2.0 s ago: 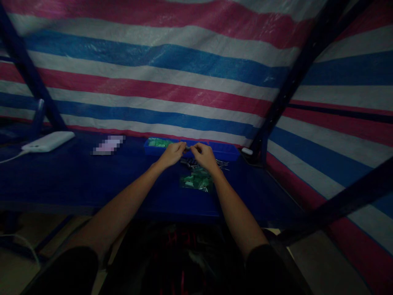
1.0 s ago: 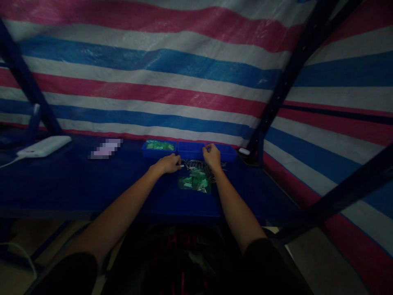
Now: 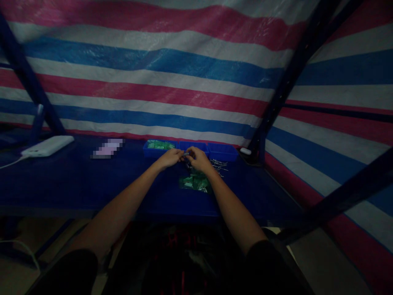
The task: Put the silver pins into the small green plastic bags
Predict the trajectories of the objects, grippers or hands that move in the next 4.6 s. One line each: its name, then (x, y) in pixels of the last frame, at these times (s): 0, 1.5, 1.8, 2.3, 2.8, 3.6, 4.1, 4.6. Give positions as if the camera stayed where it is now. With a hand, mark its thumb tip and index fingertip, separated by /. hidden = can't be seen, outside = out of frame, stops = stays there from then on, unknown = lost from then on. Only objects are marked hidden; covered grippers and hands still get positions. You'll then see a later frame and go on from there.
bunch of silver pins: (186, 154) (187, 150) (187, 150) (187, 149) (188, 148) (187, 148) (188, 148) (200, 147)
left hand: (184, 151)/(185, 158) (187, 151)/(187, 149) (187, 152)/(187, 150) (185, 147)/(184, 154) (187, 151)/(188, 148) (186, 148)/(187, 150) (186, 147)/(185, 151) (185, 167)/(184, 162)
right hand: (187, 156)/(185, 153) (190, 150)/(189, 155) (190, 149)/(190, 155) (188, 152)/(187, 150) (190, 148)/(190, 155) (189, 149)/(189, 151) (188, 150)/(188, 147) (198, 145)/(199, 149)

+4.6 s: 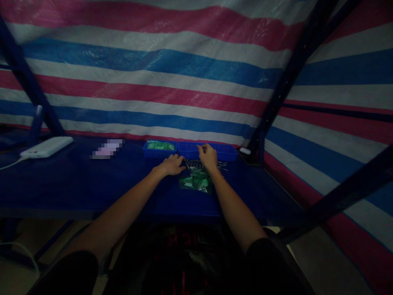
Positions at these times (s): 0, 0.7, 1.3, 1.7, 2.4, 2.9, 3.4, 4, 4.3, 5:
bunch of silver pins: (200, 147) (202, 147) (203, 148) (202, 149) (190, 153) (189, 152) stops
left hand: (185, 167)/(184, 162) (184, 165)/(181, 162) (183, 165)/(181, 164) (183, 166)/(182, 165) (187, 158)/(185, 158) (187, 151)/(187, 155) stops
right hand: (198, 145)/(199, 149) (200, 148)/(202, 148) (203, 149)/(202, 147) (202, 148)/(203, 149) (190, 153)/(188, 152) (188, 155)/(187, 151) (190, 149)/(191, 157) (189, 153)/(188, 150) stops

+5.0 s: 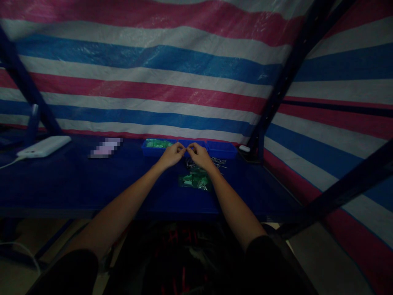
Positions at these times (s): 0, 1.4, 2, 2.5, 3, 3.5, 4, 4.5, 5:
right hand: (188, 149)/(187, 149) (187, 150)/(187, 148) (191, 148)/(194, 156) (187, 152)/(188, 150) (187, 155)/(187, 153) (191, 151)/(190, 155) stops

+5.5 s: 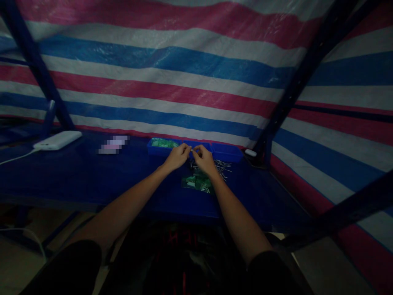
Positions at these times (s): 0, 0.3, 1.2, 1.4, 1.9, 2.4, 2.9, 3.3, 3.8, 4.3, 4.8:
bunch of silver pins: (192, 149) (194, 149) (191, 149) (192, 149) (191, 149) (191, 149) (192, 150) (210, 149) (209, 150) (209, 150) (195, 154)
left hand: (191, 147)/(190, 153) (192, 149)/(192, 152) (191, 146)/(189, 156) (192, 146)/(190, 156) (191, 145)/(188, 155) (191, 146)/(189, 157) (192, 149)/(190, 158) (197, 166)/(197, 168) (191, 165)/(188, 162) (188, 165)/(186, 164) (189, 156)/(190, 157)
right hand: (193, 151)/(193, 152) (196, 148)/(195, 155) (193, 149)/(195, 158) (194, 148)/(196, 159) (191, 150)/(191, 152) (193, 149)/(194, 156) (195, 147)/(194, 156) (210, 148)/(210, 150) (209, 150)/(210, 151) (208, 151)/(210, 152) (195, 155)/(195, 155)

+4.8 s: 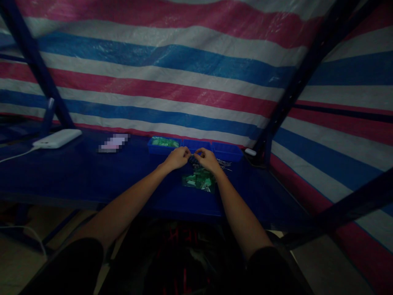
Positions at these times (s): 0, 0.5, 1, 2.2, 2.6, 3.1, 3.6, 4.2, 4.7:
bunch of silver pins: (195, 153) (194, 150) (194, 151) (195, 149) (192, 146) stops
left hand: (189, 155)/(190, 156) (193, 150)/(193, 149) (194, 151)/(194, 147) (195, 151)/(195, 148) (191, 145)/(191, 146) (194, 150)/(191, 142) (192, 149)/(191, 148) (191, 145)/(191, 150) (194, 147)/(194, 151)
right hand: (195, 154)/(195, 154) (194, 150)/(195, 157) (194, 150)/(194, 156) (196, 145)/(195, 153) (191, 147)/(193, 148) (196, 145)/(196, 152) (197, 145)/(195, 150) (194, 147)/(196, 151) (197, 145)/(198, 151)

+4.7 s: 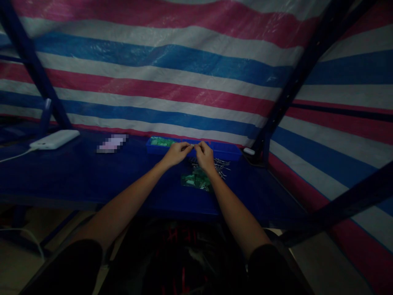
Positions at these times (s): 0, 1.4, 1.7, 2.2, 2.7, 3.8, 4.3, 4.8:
right hand: (196, 145)/(197, 151) (193, 146)/(192, 145) (193, 144)/(192, 148) (192, 145)/(193, 143) (196, 142)/(195, 150) (191, 146)/(192, 147) (196, 143)/(192, 151) (191, 146)/(191, 148)

